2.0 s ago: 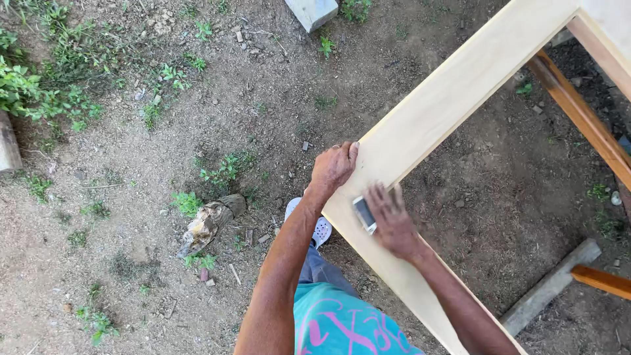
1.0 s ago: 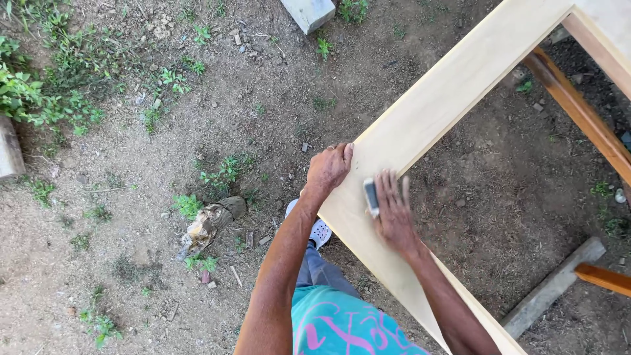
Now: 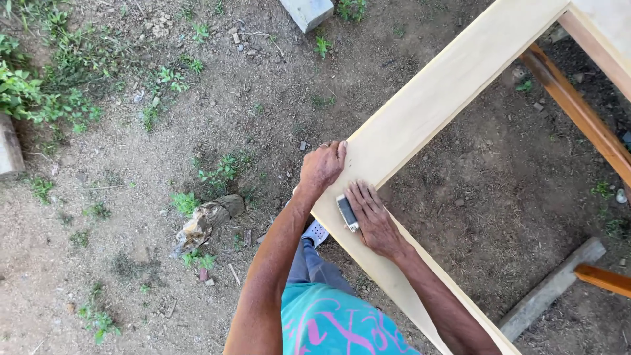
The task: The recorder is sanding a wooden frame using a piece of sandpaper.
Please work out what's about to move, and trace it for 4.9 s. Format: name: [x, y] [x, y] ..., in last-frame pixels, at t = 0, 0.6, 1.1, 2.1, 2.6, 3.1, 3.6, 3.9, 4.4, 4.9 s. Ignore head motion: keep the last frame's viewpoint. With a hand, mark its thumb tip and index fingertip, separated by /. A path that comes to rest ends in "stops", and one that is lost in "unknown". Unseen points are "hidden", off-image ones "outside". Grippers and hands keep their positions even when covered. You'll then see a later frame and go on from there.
folded gray sandpaper: [347, 212] [353, 222] [357, 221] [357, 188] [370, 185] [379, 189] [389, 203] [345, 177] [329, 165] [340, 172]
left hand: [343, 144]/[338, 149] [342, 143]/[337, 145] [338, 146]/[333, 151] [393, 116]/[410, 93] [391, 113]/[409, 90] [390, 113]/[408, 90] [390, 115]/[407, 93] [389, 113]/[405, 90] [388, 112]/[405, 90] [396, 116]/[408, 82]
right hand: [346, 223]/[351, 188] [364, 226]/[352, 203] [372, 226]/[362, 196] [354, 206]/[377, 175] [360, 196]/[388, 175] [371, 196]/[400, 180] [385, 214]/[413, 197] [344, 196]/[367, 168] [332, 185]/[357, 158] [340, 187]/[369, 170]

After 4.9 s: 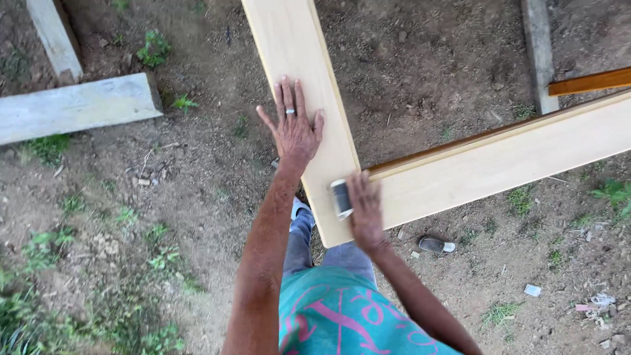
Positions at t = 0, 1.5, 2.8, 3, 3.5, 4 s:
folded gray sandpaper: [342, 198] [459, 160] [455, 166] [514, 143] [425, 187] [446, 162]
left hand: [321, 111]/[295, 82] [313, 107]/[290, 76] [298, 111]/[285, 81] [299, 111]/[289, 81] [304, 116]/[291, 87] [304, 115]/[292, 86]
right hand: [355, 202]/[356, 175] [458, 172]/[455, 146] [464, 171]/[455, 150] [512, 153]/[507, 130] [429, 186]/[423, 170] [451, 168]/[457, 148]

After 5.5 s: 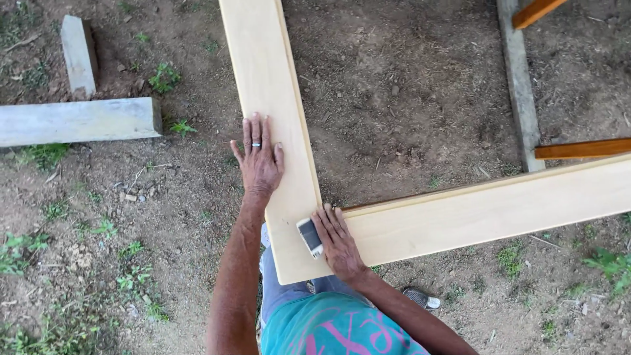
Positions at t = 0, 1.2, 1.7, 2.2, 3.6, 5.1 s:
folded gray sandpaper: [311, 236] [292, 176] [290, 168] [293, 141] [297, 127] [298, 177]
left hand: [279, 145]/[264, 117] [267, 139]/[247, 117] [266, 138]/[242, 118] [267, 138]/[244, 118] [265, 138]/[241, 118] [262, 135]/[240, 118]
right hand: [325, 243]/[315, 214] [304, 182]/[295, 152] [288, 185]/[300, 145] [294, 159]/[305, 120] [307, 143]/[306, 111] [311, 190]/[304, 157]

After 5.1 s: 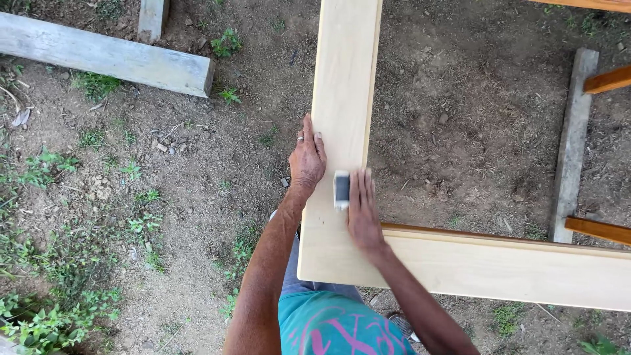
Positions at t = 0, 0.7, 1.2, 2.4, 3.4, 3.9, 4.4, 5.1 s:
folded gray sandpaper: [342, 188] [340, 220] [396, 199] [382, 172] [375, 218] [387, 131] [375, 220] [383, 156]
right hand: [349, 204]/[356, 172] [349, 233]/[352, 202] [395, 213]/[395, 230] [375, 174]/[380, 173] [367, 221]/[375, 216] [377, 135]/[380, 132] [369, 225]/[379, 220] [368, 165]/[378, 161]

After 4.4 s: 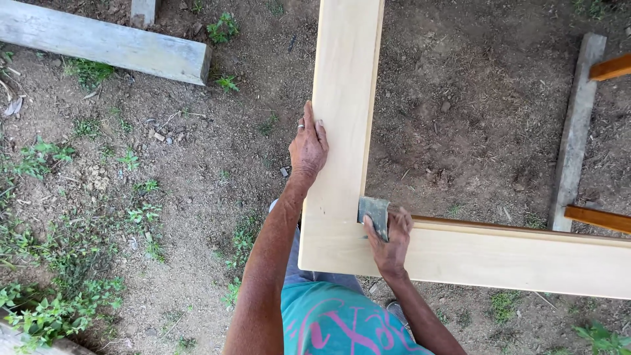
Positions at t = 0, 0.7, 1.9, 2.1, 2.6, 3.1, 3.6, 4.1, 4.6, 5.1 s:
folded gray sandpaper: [374, 214] [384, 149] [381, 146] [369, 197] [369, 191] [379, 129] [390, 60] [377, 180] [391, 109] [371, 185]
left hand: [319, 124]/[303, 100] [323, 124]/[308, 100] [328, 126]/[322, 98] [329, 126]/[321, 95] [341, 99]/[329, 59] [348, 51]/[332, 10] [351, 52]/[336, 9] [355, 51]/[341, 11] stops
right hand: [367, 219]/[377, 214] [368, 157]/[379, 153] [373, 149]/[376, 147] [360, 203]/[371, 196] [358, 192]/[373, 184] [370, 126]/[383, 128] [380, 58]/[389, 60] [363, 176]/[374, 175] [375, 107]/[389, 113] [363, 189]/[364, 184]

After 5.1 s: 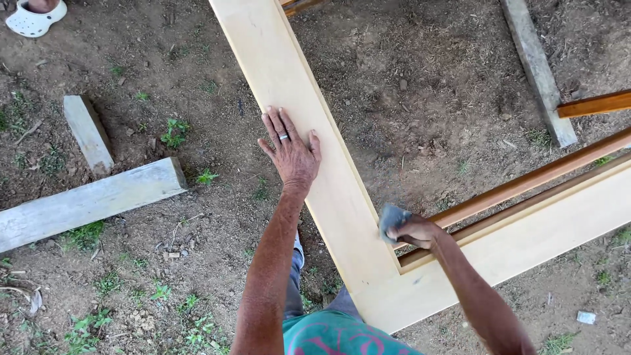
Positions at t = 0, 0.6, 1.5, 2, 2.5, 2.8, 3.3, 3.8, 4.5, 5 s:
folded gray sandpaper: [393, 221] [353, 121] [385, 205] [392, 219] [394, 227] [398, 230] [400, 242] [401, 239] [426, 231] [418, 250]
right hand: [389, 231]/[386, 221] [343, 130]/[344, 128] [380, 217]/[379, 212] [387, 232]/[385, 217] [390, 243]/[390, 232] [392, 242]/[393, 232] [399, 259]/[398, 246] [396, 251]/[396, 240] [421, 242]/[429, 221] [412, 260]/[429, 242]

